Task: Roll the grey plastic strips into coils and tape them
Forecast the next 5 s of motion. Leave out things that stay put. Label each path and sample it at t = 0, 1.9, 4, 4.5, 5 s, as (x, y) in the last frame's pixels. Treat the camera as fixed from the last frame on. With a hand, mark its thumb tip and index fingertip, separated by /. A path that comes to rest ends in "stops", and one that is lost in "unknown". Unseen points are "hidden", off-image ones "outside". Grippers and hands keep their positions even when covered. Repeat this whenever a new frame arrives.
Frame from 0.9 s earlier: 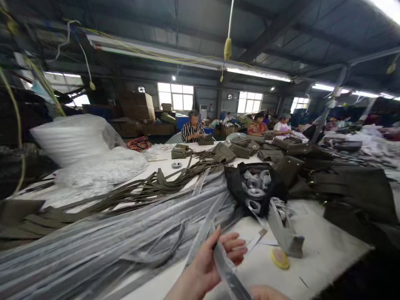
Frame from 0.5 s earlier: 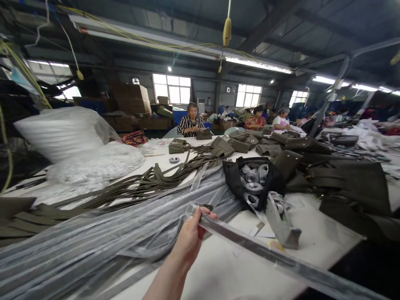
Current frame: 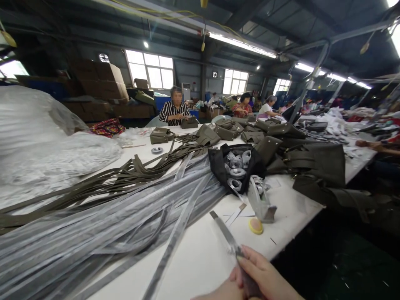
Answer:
grey plastic strip: (238, 254) hidden hidden hidden (258, 258)
right hand: (240, 256)/(234, 265) (271, 296)/outside unknown

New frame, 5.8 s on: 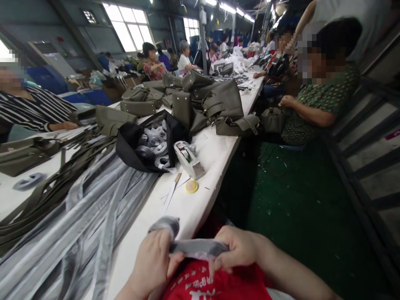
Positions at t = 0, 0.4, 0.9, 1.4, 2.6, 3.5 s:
grey plastic strip: (184, 244) (187, 226) (198, 213) (161, 217) (158, 239) (161, 296)
left hand: (182, 248)/(173, 240) (170, 206)/(191, 229) (182, 227)/(186, 243) (140, 204)/(158, 213) (131, 226)/(161, 235) (154, 275)/(167, 269)
right hand: (212, 267)/(208, 275) (199, 232)/(192, 231) (211, 214)/(212, 217) (198, 218)/(200, 224) (168, 236)/(161, 241) (168, 208)/(167, 210)

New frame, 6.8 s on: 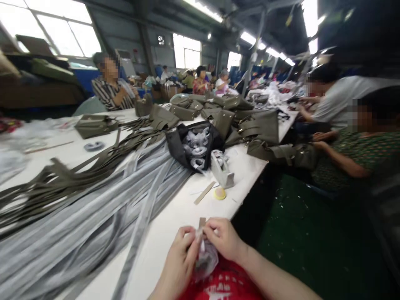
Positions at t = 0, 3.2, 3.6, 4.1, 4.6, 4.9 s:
grey plastic strip: (205, 254) hidden (207, 213) (201, 216) (199, 216) (191, 217)
small white paper strip: (200, 237) hidden (208, 211) (201, 213) (197, 217) (195, 219)
right hand: (203, 230)/(207, 243) (231, 189)/(227, 194) (215, 216)/(212, 225) (207, 222)/(207, 233) (202, 228)/(194, 222) (193, 222)/(188, 235)

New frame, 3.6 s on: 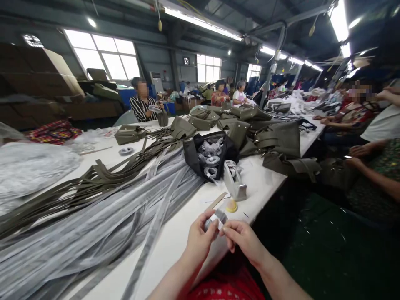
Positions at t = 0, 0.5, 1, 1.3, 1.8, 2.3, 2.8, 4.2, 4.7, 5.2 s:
grey plastic strip: (216, 223) (210, 225) (207, 225) (200, 224) (199, 240) (207, 265) (210, 264) (208, 257) (211, 251) (211, 251)
small white paper strip: (217, 221) (210, 222) (206, 225) (204, 227) (199, 231) (207, 244) hidden (206, 237) (213, 230) (212, 233)
left hand: (220, 220)/(217, 213) (217, 225)/(213, 217) (205, 225)/(209, 216) (194, 218)/(200, 212) (195, 217)/(206, 225) (209, 257)/(215, 243) (215, 248)/(220, 241) (208, 242)/(215, 231) (216, 236)/(217, 223) (217, 242)/(216, 234)
right hand: (223, 227)/(220, 236) (215, 232)/(215, 244) (209, 237)/(202, 230) (201, 229)/(196, 241) (205, 239)/(203, 235) (211, 248)/(201, 239) (216, 244)/(210, 239) (217, 240)/(207, 235) (222, 238)/(214, 231) (224, 231)/(216, 221)

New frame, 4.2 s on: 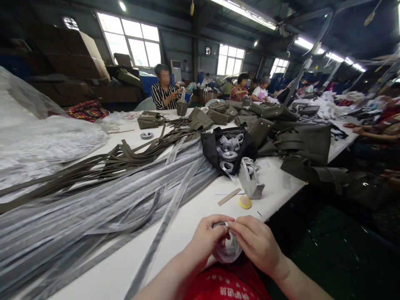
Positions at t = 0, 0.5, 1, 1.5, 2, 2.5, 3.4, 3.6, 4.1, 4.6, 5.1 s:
grey plastic strip: (227, 244) (232, 239) (230, 239) (226, 252) (227, 268) (227, 268) (231, 268) (231, 267) (230, 262) (226, 256) (228, 251)
small white paper strip: (226, 226) (233, 220) (232, 223) (229, 233) (232, 250) (232, 243) (238, 244) (238, 245) (237, 238) (232, 233) (230, 230)
left hand: (229, 230)/(234, 222) (238, 226)/(237, 215) (238, 232)/(235, 225) (232, 243)/(233, 236) (235, 257)/(240, 256) (236, 255)/(238, 256) (242, 257)/(240, 257) (241, 256)/(241, 258) (239, 249)/(239, 253) (229, 244)/(234, 248) (232, 239)/(235, 243)
right hand: (237, 230)/(228, 224) (242, 229)/(235, 222) (244, 223)/(237, 213) (238, 235)/(228, 229) (236, 246)/(222, 235) (234, 240)/(223, 236) (241, 239)/(230, 240) (240, 237)/(231, 240) (239, 239)/(229, 237) (238, 237)/(228, 232) (236, 231)/(228, 229)

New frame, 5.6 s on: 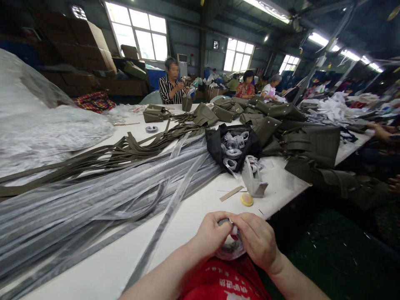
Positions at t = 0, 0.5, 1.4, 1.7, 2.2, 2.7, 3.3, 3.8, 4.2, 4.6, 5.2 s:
grey plastic strip: (230, 240) (228, 235) (230, 232) (223, 224) (228, 217) (233, 208) (231, 210) (232, 210) (222, 212) (224, 214) (227, 216)
small white paper strip: (231, 222) (229, 219) (230, 218) (223, 211) (225, 213) (230, 209) (227, 209) (222, 209) (218, 210) (221, 214) (220, 216)
left hand: (231, 228)/(243, 225) (228, 222)/(239, 216) (236, 214)/(238, 211) (227, 210)/(228, 206) (231, 211)/(227, 205) (238, 208)/(231, 201) (231, 204)/(231, 201) (229, 206)/(234, 202) (216, 196)/(221, 201) stops
right hand: (241, 227)/(230, 218) (240, 229)/(229, 220) (237, 226)/(233, 219) (260, 197)/(257, 187) (260, 175)/(259, 180) (257, 202)/(255, 207) (231, 211)/(234, 221) (228, 212)/(226, 221) (233, 220)/(227, 214) (232, 221)/(224, 212) (230, 230)/(221, 216)

